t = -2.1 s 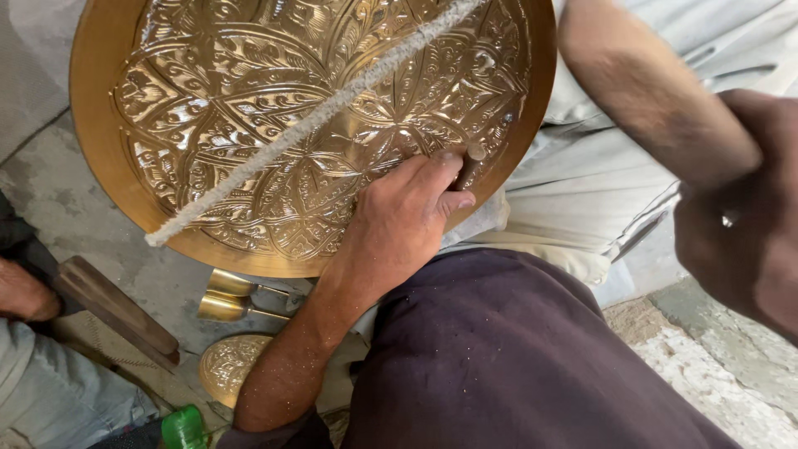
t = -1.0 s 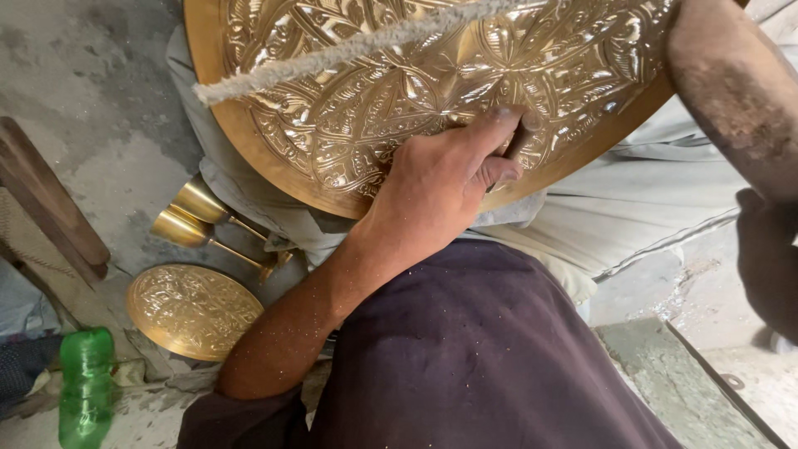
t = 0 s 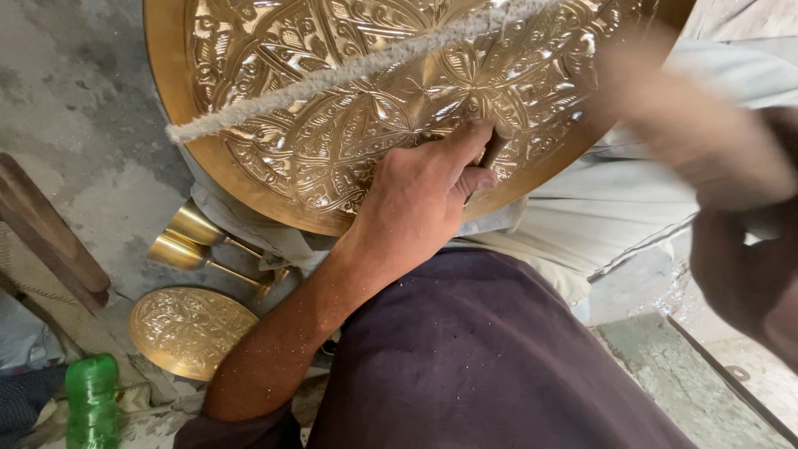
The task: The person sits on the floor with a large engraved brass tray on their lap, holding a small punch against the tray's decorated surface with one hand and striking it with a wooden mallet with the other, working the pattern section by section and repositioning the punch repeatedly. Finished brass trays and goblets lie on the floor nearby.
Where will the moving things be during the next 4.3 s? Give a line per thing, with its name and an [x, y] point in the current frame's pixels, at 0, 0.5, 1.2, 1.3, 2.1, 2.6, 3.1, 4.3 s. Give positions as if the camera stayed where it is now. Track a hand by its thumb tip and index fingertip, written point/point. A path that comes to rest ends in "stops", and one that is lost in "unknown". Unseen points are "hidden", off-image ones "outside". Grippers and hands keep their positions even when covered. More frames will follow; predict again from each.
small engraving punch: [491, 150] [489, 151] [487, 156] [486, 154] [485, 159] [483, 160] [484, 161] [531, 153]
wooden mallet stick: [711, 143] [681, 139] [622, 169] [721, 150] [613, 169] [633, 172] [637, 189] [720, 154]
left hand: [493, 173]/[488, 143] [492, 175]/[484, 144] [491, 178]/[480, 150] [490, 179]/[481, 149] [488, 181]/[482, 151] [485, 184]/[482, 151] [490, 179]/[499, 141] [522, 172]/[532, 138]
right hand: [711, 172]/[701, 138] [725, 187]/[730, 135] [703, 196]/[728, 143] [704, 197]/[734, 143] [688, 204]/[717, 152] [685, 222]/[686, 160] [706, 225]/[707, 170] [734, 198]/[756, 149]

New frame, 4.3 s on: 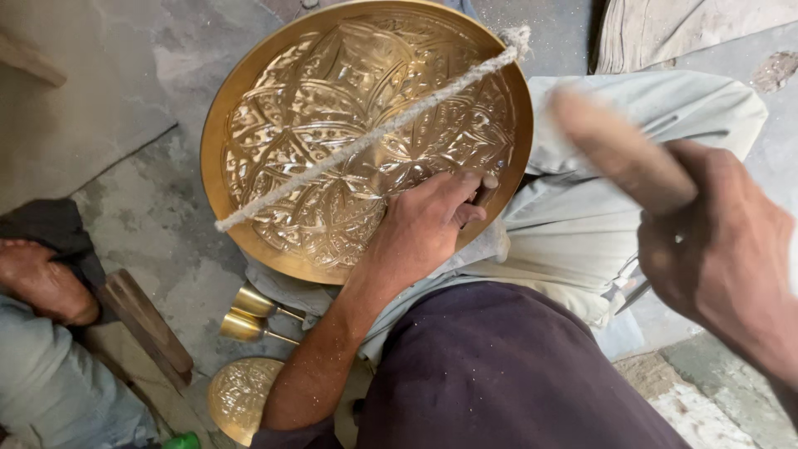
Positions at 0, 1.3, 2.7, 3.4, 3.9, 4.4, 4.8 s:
small engraving punch: [483, 193] [477, 209] [456, 218] [469, 242] [439, 218] [425, 198] [400, 208]
wooden mallet stick: [636, 162] [651, 185] [558, 213] [583, 260] [629, 212] [539, 198] [475, 141]
left hand: [482, 209]/[479, 183] [455, 226]/[472, 202] [442, 231]/[450, 208] [443, 242]/[466, 232] [420, 234]/[433, 206] [414, 228]/[416, 210] [412, 233]/[389, 207]
right hand: [660, 194]/[663, 153] [607, 238]/[640, 194] [608, 243]/[610, 208] [581, 290]/[610, 255] [592, 263]/[627, 230] [587, 204]/[581, 175] [531, 163]/[516, 124]

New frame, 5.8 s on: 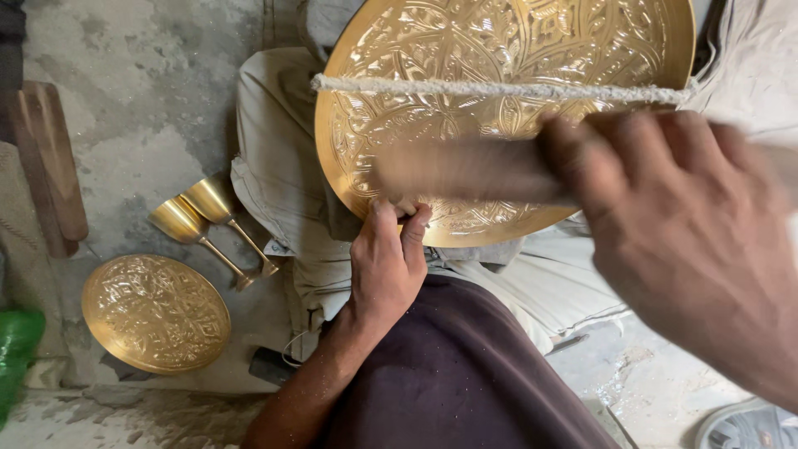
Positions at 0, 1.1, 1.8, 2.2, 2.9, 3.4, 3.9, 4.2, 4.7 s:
small engraving punch: [407, 206] [409, 202] [410, 207] [406, 203] [404, 218] [413, 213] [415, 227] [415, 223] [415, 216]
wooden mallet stick: [524, 171] [566, 71] [529, 158] [544, 100] [508, 183] [540, 154] [511, 170] [496, 177] [487, 140]
left hand: [427, 213]/[406, 202] [431, 212]/[407, 196] [433, 211]/[411, 205] [428, 212]/[407, 198] [424, 218]/[406, 205] [439, 219]/[419, 215] [439, 226]/[418, 214] [440, 223]/[418, 215] [440, 225]/[416, 223]
right hand: [610, 180]/[576, 105] [622, 157]/[602, 63] [630, 157]/[581, 86] [622, 151]/[579, 71] [607, 194]/[567, 132] [641, 165]/[621, 93] [594, 171]/[549, 110] [607, 169]/[555, 116] [582, 152]/[540, 85]

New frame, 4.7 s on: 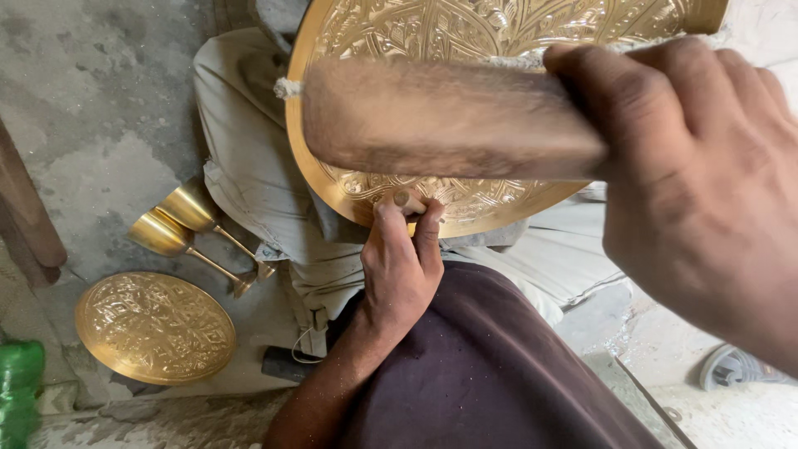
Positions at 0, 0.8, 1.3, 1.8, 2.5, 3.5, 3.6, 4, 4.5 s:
small engraving punch: [410, 203] [411, 216] hidden hidden [490, 188] [480, 187] [482, 187] [482, 189] [473, 192]
wooden mallet stick: [486, 122] [489, 157] [503, 177] [525, 202] [651, 233] [629, 201] [646, 193] [637, 214] [634, 199]
left hand: [438, 210]/[412, 211] [434, 217]/[412, 204] [433, 215]/[413, 201] [428, 219]/[419, 195] [483, 213]/[488, 181] [460, 200]/[483, 174] [456, 199]/[481, 177] [452, 202]/[479, 180] [457, 206]/[476, 178]
right hand: [595, 126]/[544, 53] [602, 163]/[553, 90] [623, 178]/[542, 116] [637, 232]/[580, 160] [617, 270]/[661, 236] [616, 245]/[656, 208] [605, 248]/[649, 212] [606, 260]/[636, 224] [602, 257]/[633, 220]

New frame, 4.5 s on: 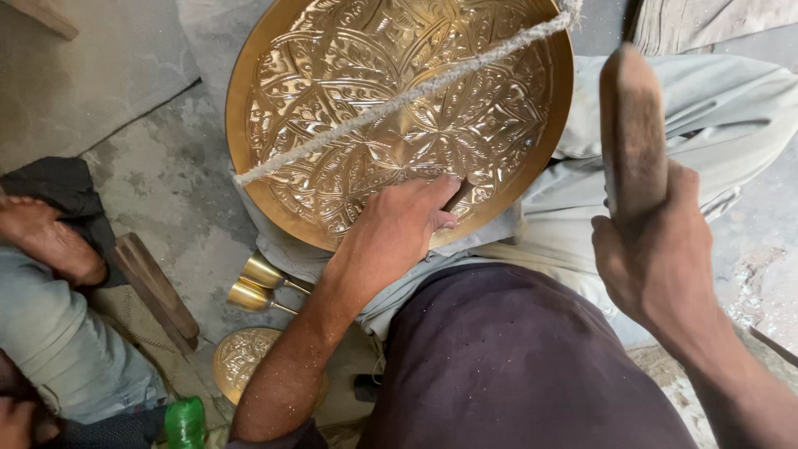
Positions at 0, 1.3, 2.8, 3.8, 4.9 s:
small engraving punch: [456, 196] [265, 213] [323, 259] [428, 194] [436, 194]
wooden mallet stick: [636, 150] [581, 271] [507, 243] [409, 114] [447, 134]
left hand: [447, 213]/[455, 183] [294, 219]/[278, 203] [351, 257]/[325, 235] [457, 188]/[439, 186] [463, 190]/[443, 190]
right hand: [620, 220]/[640, 172] [581, 231]/[602, 197] [526, 241]/[535, 219] [529, 29]/outside [519, 69]/[456, 54]

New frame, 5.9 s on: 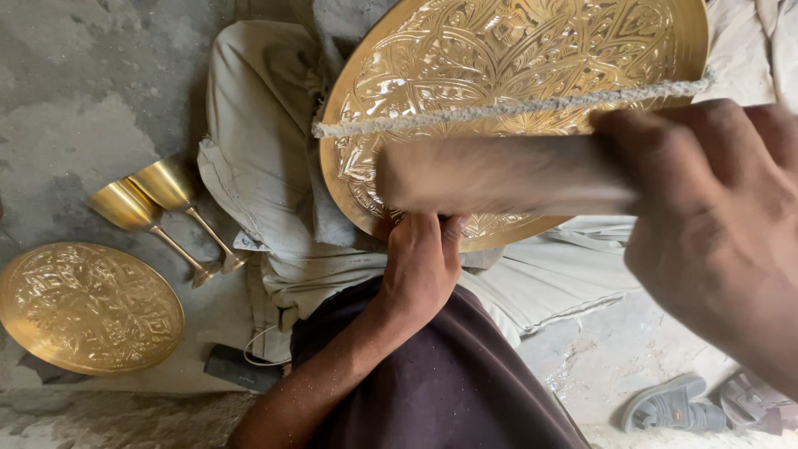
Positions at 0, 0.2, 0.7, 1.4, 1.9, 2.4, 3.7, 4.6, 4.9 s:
large engraved brass tray with rope: [511, 106] [511, 106] [511, 106] [511, 106] [511, 106] [511, 106] [511, 106] [510, 126] [513, 123]
small engraving punch: hidden hidden hidden [488, 209] [492, 212] [487, 213] [342, 200] [268, 85] [267, 90]
wooden mallet stick: [536, 175] [537, 177] [546, 196] [658, 240] [689, 214] [614, 243] [579, 294] [558, 319] [558, 319]
left hand: [466, 214]/[446, 198] [467, 216]/[449, 205] [461, 217]/[448, 204] [487, 230]/[495, 196] [491, 232]/[495, 205] [489, 239]/[486, 208] [382, 204]/[365, 185] [289, 105]/[290, 84] [287, 107]/[282, 80]
right hand: [663, 165]/[607, 119] [663, 172]/[618, 123] [652, 197]/[616, 137] [666, 287]/[674, 240] [651, 276]/[675, 241] [641, 286]/[642, 246] [542, 311]/[572, 295] [793, 39]/outside outside

